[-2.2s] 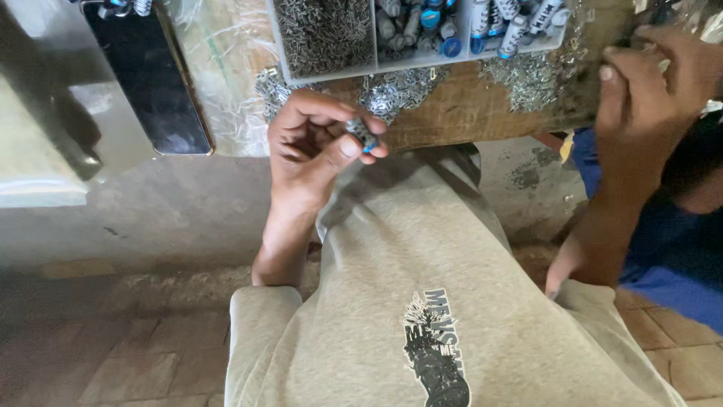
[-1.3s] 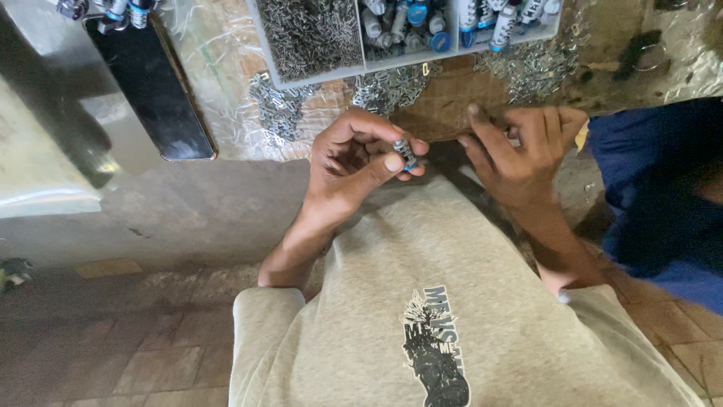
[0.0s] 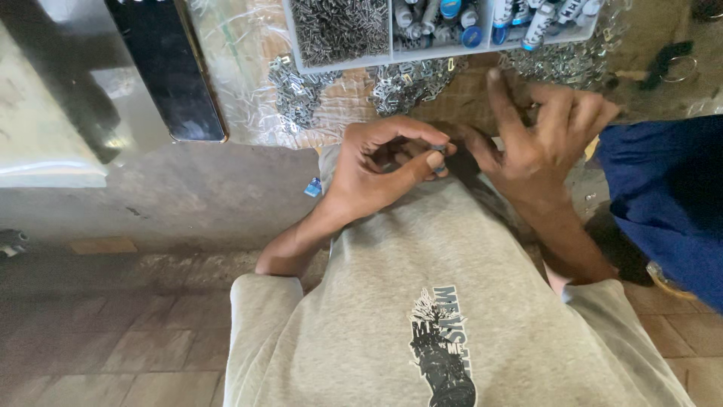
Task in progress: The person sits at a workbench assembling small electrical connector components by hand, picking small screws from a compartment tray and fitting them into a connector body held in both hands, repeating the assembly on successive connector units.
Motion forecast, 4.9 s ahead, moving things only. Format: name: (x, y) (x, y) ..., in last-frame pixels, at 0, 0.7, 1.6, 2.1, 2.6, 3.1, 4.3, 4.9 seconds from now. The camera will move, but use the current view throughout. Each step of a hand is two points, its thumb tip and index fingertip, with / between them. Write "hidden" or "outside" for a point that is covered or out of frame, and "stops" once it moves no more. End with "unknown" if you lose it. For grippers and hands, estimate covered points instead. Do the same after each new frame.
grey cylindrical connector body with blue cap: (439, 158) (429, 153) (407, 148) (418, 147) (418, 146) (404, 150) (400, 154) (404, 150)
left hand: (434, 159)/(442, 140) (424, 155)/(432, 132) (405, 150)/(408, 128) (414, 151)/(419, 130) (419, 153)/(422, 131) (400, 153)/(403, 132) (398, 161)/(401, 139) (399, 154)/(404, 128)
right hand: (467, 135)/(496, 88) (434, 148)/(460, 160) (447, 138)/(443, 137) (441, 143)/(447, 142) (428, 141)/(435, 141) (443, 148)/(435, 135) (427, 146)/(428, 123) (405, 155)/(422, 167)

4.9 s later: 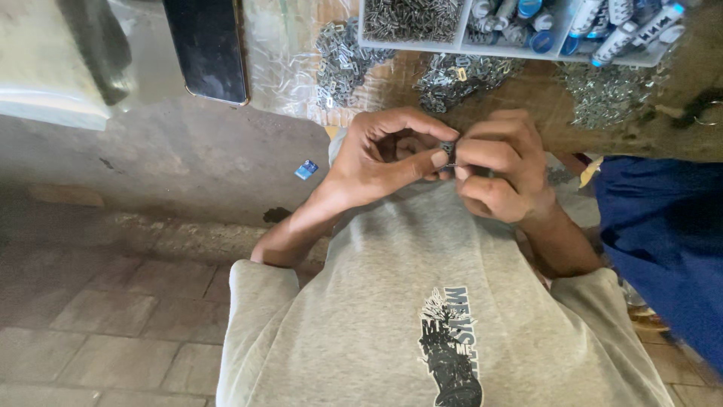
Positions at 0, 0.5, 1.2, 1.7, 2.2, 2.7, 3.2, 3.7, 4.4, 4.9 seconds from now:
grey cylindrical connector body with blue cap: (446, 155) (431, 149) (414, 144) (429, 162) (382, 181) (324, 140) (373, 154) (413, 157) (429, 156) (468, 170)
black-headed key with metal ring: (700, 107) (700, 107) (700, 107) (700, 107) (700, 107) (700, 107) (700, 107) (691, 109) (455, 155) (510, 194)
left hand: (440, 159)/(450, 134) (429, 152)/(437, 124) (411, 152)/(415, 125) (424, 162)/(434, 138) (379, 182)/(385, 166) (318, 143)/(314, 121) (370, 157)/(376, 134) (410, 169)/(418, 139) (429, 175)/(427, 146) (419, 174)/(407, 139)
right hand: (445, 160)/(465, 176) (444, 147)/(456, 154) (454, 152)/(458, 139) (431, 167)/(436, 171) (390, 184)/(405, 136) (373, 144)/(370, 134) (373, 158)/(398, 169) (639, 145)/(646, 127) (470, 151)/(461, 137) (534, 203)/(491, 179)

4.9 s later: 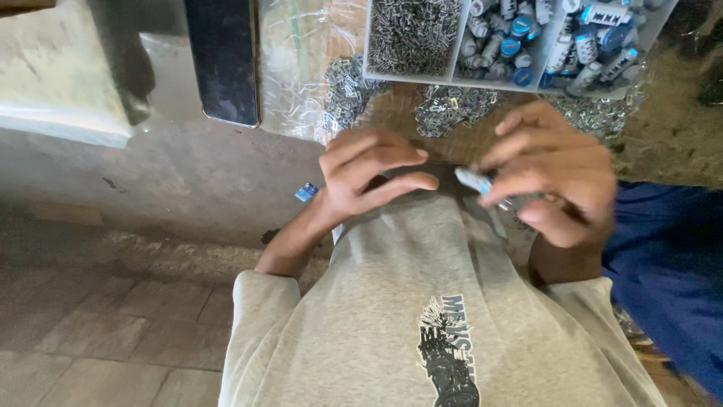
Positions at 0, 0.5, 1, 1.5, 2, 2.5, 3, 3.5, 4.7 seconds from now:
grey cylindrical connector body with blue cap: hidden hidden hidden hidden (356, 34) (385, 41) (399, 56) (406, 64) (396, 62)
black-headed key with metal ring: (511, 206) (604, 154) (684, 110) (673, 111) stops
left hand: (430, 185)/(420, 154) (441, 116)/(434, 101) (492, 22)/outside (370, 20)/(355, 15) (355, 45)/(336, 11) (384, 61)/(375, 32) (391, 77)/(390, 39) (396, 83)/(397, 51) (390, 77)/(385, 51)
right hand: (533, 208)/(495, 190) (695, 122)/(706, 105) (682, 119)/(706, 110) (466, 63)/(474, 27) (445, 19)/outside (428, 45)/(424, 47) (421, 58)/(430, 61) (404, 76)/(433, 72) (416, 60)/(416, 63)

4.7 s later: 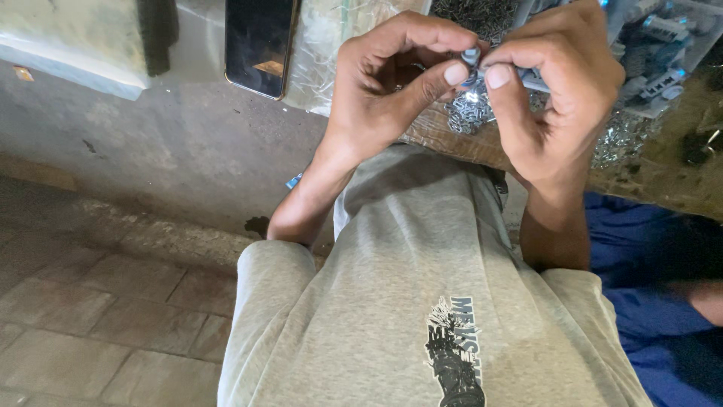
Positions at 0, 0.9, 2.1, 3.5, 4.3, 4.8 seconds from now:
grey cylindrical connector body with blue cap: (470, 61) (459, 68) (466, 51) (445, 77) (499, 183) (498, 185)
left hand: (459, 75)/(459, 49) (447, 77)/(450, 54) (453, 62)/(456, 37) (435, 82)/(434, 62) (488, 183)/(498, 163) (487, 187)/(498, 166)
right hand: (493, 62)/(491, 65) (477, 74)/(504, 66) (480, 48)/(505, 48) (703, 178)/outside (550, 189)/(572, 173) (555, 187)/(566, 184)

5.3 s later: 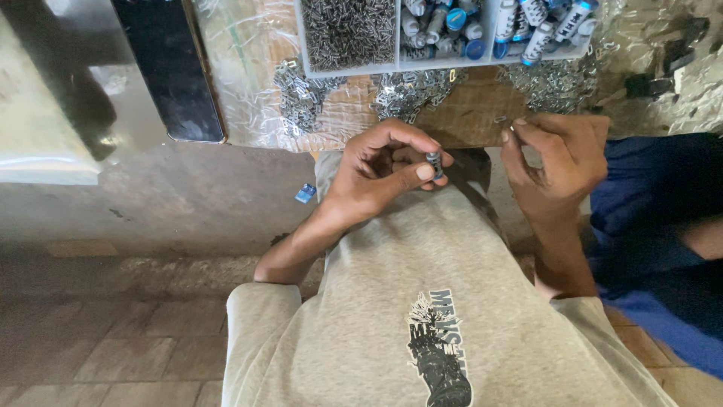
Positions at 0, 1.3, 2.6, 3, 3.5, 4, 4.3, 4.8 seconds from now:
grey cylindrical connector body with blue cap: (435, 165) (449, 186) (422, 180) (401, 157) (407, 155) (416, 161) (414, 170) (415, 159)
left hand: (427, 169)/(429, 148) (443, 195)/(452, 174) (415, 190)/(421, 172) (393, 162)/(401, 138) (399, 165)/(405, 139) (410, 170)/(417, 146) (410, 183)/(415, 164) (410, 161)/(416, 139)
right hand: (510, 134)/(521, 132) (449, 191)/(469, 182) (427, 182)/(450, 142) (424, 153)/(431, 151) (410, 152)/(424, 150) (419, 161)/(432, 154) (428, 167)/(447, 151) (416, 160)/(426, 154)

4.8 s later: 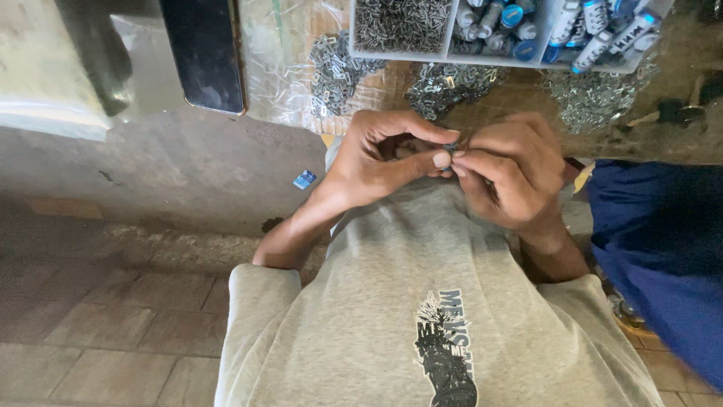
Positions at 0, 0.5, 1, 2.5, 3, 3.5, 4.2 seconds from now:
grey cylindrical connector body with blue cap: (448, 158) (448, 157) (446, 153) (299, 118) (324, 131) (343, 144) (374, 157)
left hand: (442, 160)/(451, 137) (442, 160)/(451, 137) (440, 153)/(450, 128) (296, 120)/(284, 100) (321, 133)/(315, 113) (338, 147)/(339, 125) (359, 158)/(361, 143)
right hand: (449, 160)/(462, 155) (489, 160)/(506, 152) (462, 156)/(469, 157) (350, 138)/(356, 100) (368, 139)/(372, 107) (384, 142)/(382, 138) (384, 154)/(382, 141)

